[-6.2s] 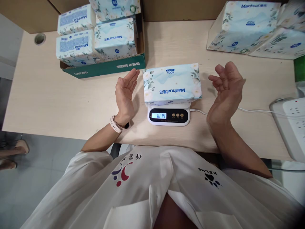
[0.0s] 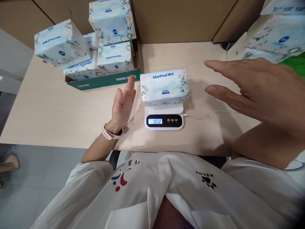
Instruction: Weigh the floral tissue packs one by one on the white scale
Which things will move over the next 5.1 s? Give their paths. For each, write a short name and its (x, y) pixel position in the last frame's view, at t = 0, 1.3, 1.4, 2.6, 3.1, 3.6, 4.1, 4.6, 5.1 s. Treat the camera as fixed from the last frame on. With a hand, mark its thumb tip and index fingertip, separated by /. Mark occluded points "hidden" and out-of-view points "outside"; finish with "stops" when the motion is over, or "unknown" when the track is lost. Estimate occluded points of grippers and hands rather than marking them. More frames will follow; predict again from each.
floral Manhua tissue pack: (285, 6) (285, 6) (285, 6) (285, 6) (285, 6) (183, 53) (166, 87) stops
left hand: (118, 86)/(137, 75) (123, 86)/(138, 76) (124, 86)/(137, 77) (97, 17)/outside unknown
right hand: (211, 90)/(203, 63) (214, 85)/(209, 59) (208, 86)/(209, 60) outside unknown

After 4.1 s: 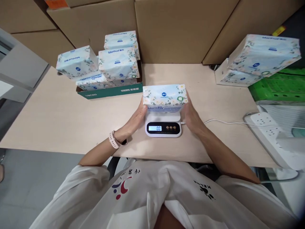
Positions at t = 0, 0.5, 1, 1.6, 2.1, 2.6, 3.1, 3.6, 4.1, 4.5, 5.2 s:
floral Manhua tissue pack: (165, 98) (166, 98) (166, 98) (166, 98) (166, 98) (149, 79) (111, 39) (104, 35) (103, 31) stops
floral Manhua tissue pack: (264, 55) (264, 55) (264, 55) (264, 55) (264, 55) (264, 55) (264, 55) (264, 55) (264, 55) (264, 55) (233, 57)
left hand: (146, 103)/(152, 89) (128, 99)/(136, 89) (130, 99)/(139, 91) stops
right hand: (184, 103)/(180, 87) (207, 99)/(202, 86) (205, 101)/(199, 88) (204, 102)/(196, 90) (202, 103)/(195, 91) unknown

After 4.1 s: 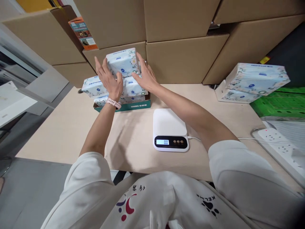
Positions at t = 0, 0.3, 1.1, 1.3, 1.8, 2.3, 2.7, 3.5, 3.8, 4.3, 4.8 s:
floral Manhua tissue pack: (257, 78) (257, 78) (229, 81) (220, 82) (172, 115) (172, 115) (172, 115) (172, 115) (172, 115) (172, 115) (169, 110)
left hand: (120, 70)/(107, 58) (124, 67)/(108, 47) unknown
right hand: (134, 75)/(135, 54) (186, 62)/(198, 41) unknown

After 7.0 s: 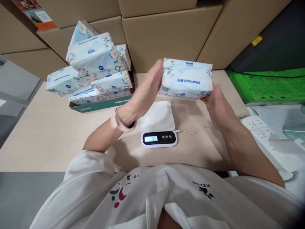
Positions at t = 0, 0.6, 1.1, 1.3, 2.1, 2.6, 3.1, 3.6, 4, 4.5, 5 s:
floral Manhua tissue pack: (186, 79) (158, 112) (158, 112) (158, 112) (158, 112) (158, 112) (158, 112) (158, 112) (158, 112) (157, 115) (89, 40)
left hand: (156, 61)/(175, 55) (117, 118)/(122, 98) unknown
right hand: (214, 84)/(192, 79) (206, 113)/(205, 93) (230, 125)/(212, 98) (231, 129)/(212, 99) (241, 133)/(206, 99) (238, 129)/(203, 99) (232, 126)/(198, 102) (193, 124)/(178, 106) (186, 120)/(176, 104) (178, 123)/(173, 106) (130, 80)/(131, 3)

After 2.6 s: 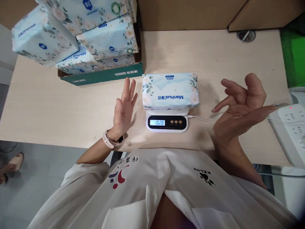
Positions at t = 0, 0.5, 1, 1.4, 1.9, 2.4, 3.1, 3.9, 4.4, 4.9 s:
floral Manhua tissue pack: (43, 37) (43, 37) (43, 37) (43, 37) (43, 37) (43, 37) (43, 37) (34, 51) (29, 59) (9, 57)
floral Manhua tissue pack: (171, 91) (171, 91) (171, 91) (171, 91) (169, 94) hidden outside hidden hidden hidden
left hand: (115, 99)/(134, 77) (119, 101)/(135, 77) (128, 102)/(137, 80) (132, 101)/(135, 77) (153, 115)/(138, 77) unknown
right hand: (290, 124)/(245, 75) (281, 119)/(235, 78) (220, 111)/(200, 83) (208, 105)/(196, 82) (195, 107)/(192, 84) unknown

